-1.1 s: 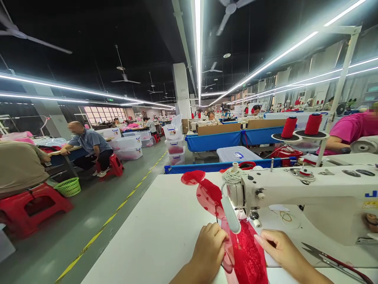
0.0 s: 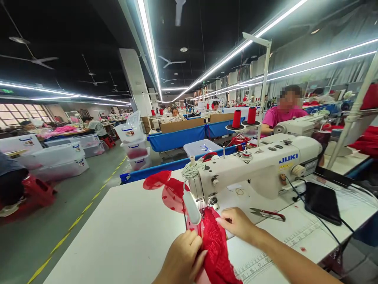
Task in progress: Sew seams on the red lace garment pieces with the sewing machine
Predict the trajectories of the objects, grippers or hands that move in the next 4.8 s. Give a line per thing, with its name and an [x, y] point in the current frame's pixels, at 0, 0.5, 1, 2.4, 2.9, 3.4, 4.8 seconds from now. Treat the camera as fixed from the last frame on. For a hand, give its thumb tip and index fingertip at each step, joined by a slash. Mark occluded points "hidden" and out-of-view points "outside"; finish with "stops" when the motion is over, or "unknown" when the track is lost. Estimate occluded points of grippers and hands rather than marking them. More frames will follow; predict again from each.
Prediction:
red lace and mesh garment piece: [214, 245] [215, 245] [214, 244] [209, 214] [210, 227] [214, 242] [215, 248]
right hand: [216, 217]/[230, 221] [217, 218]/[231, 222] [219, 216]/[232, 223] [214, 216]/[228, 217] [216, 213]/[231, 216] [215, 216]/[230, 222] [219, 220]/[230, 230]

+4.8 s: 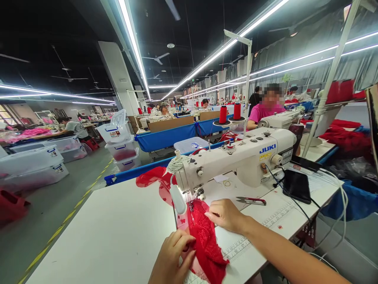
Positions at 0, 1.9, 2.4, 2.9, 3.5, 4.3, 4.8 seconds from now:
red lace and mesh garment piece: [204, 239] [204, 242] [203, 238] [204, 237] [205, 236] [202, 228] [201, 229]
left hand: [192, 249]/[195, 246] [189, 250]/[189, 259] [189, 254]/[191, 259] [194, 265]/[194, 280] [195, 252]/[194, 255] [195, 236]/[192, 250] [194, 231]/[191, 243]

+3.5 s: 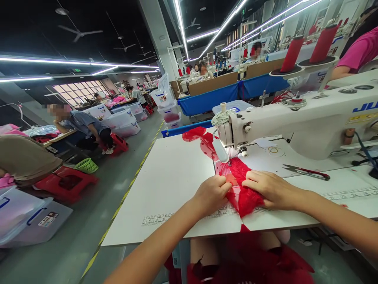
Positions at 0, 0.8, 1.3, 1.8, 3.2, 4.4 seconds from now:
red lace and mesh garment piece: [239, 183] [238, 176] [237, 177] [238, 169] [238, 180] [242, 165]
red pointed fabric panel: [260, 251] [309, 236] [254, 233] stops
left hand: [229, 190]/[228, 192] [231, 180]/[228, 188] [231, 176]/[227, 183] [226, 171]/[226, 175] [223, 178]/[225, 183] [226, 169]/[228, 171]
right hand: [257, 194]/[245, 191] [301, 228]/[285, 217] [240, 185]/[236, 176] [246, 169]/[240, 169] unknown

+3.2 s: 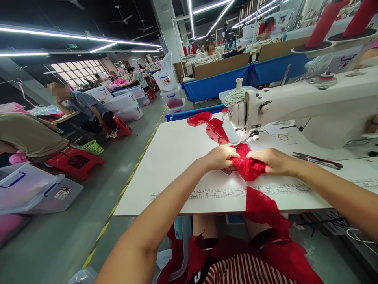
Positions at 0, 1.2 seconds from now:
red lace and mesh garment piece: [245, 163] [250, 149]
left hand: [230, 161]/[232, 166] [233, 153]/[235, 155]

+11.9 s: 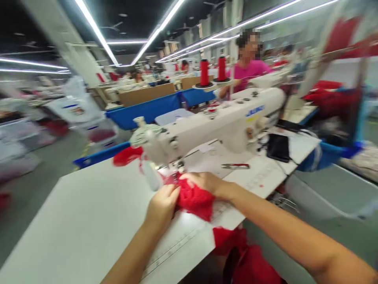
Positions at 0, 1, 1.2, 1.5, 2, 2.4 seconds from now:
red lace and mesh garment piece: [193, 197] [190, 185] [191, 182] [191, 178] [191, 180] [190, 184]
left hand: [187, 191]/[186, 187] [168, 192]/[173, 194] [168, 191]/[171, 195] [170, 186]/[167, 193] [178, 190]/[175, 196] [176, 193]/[172, 200]

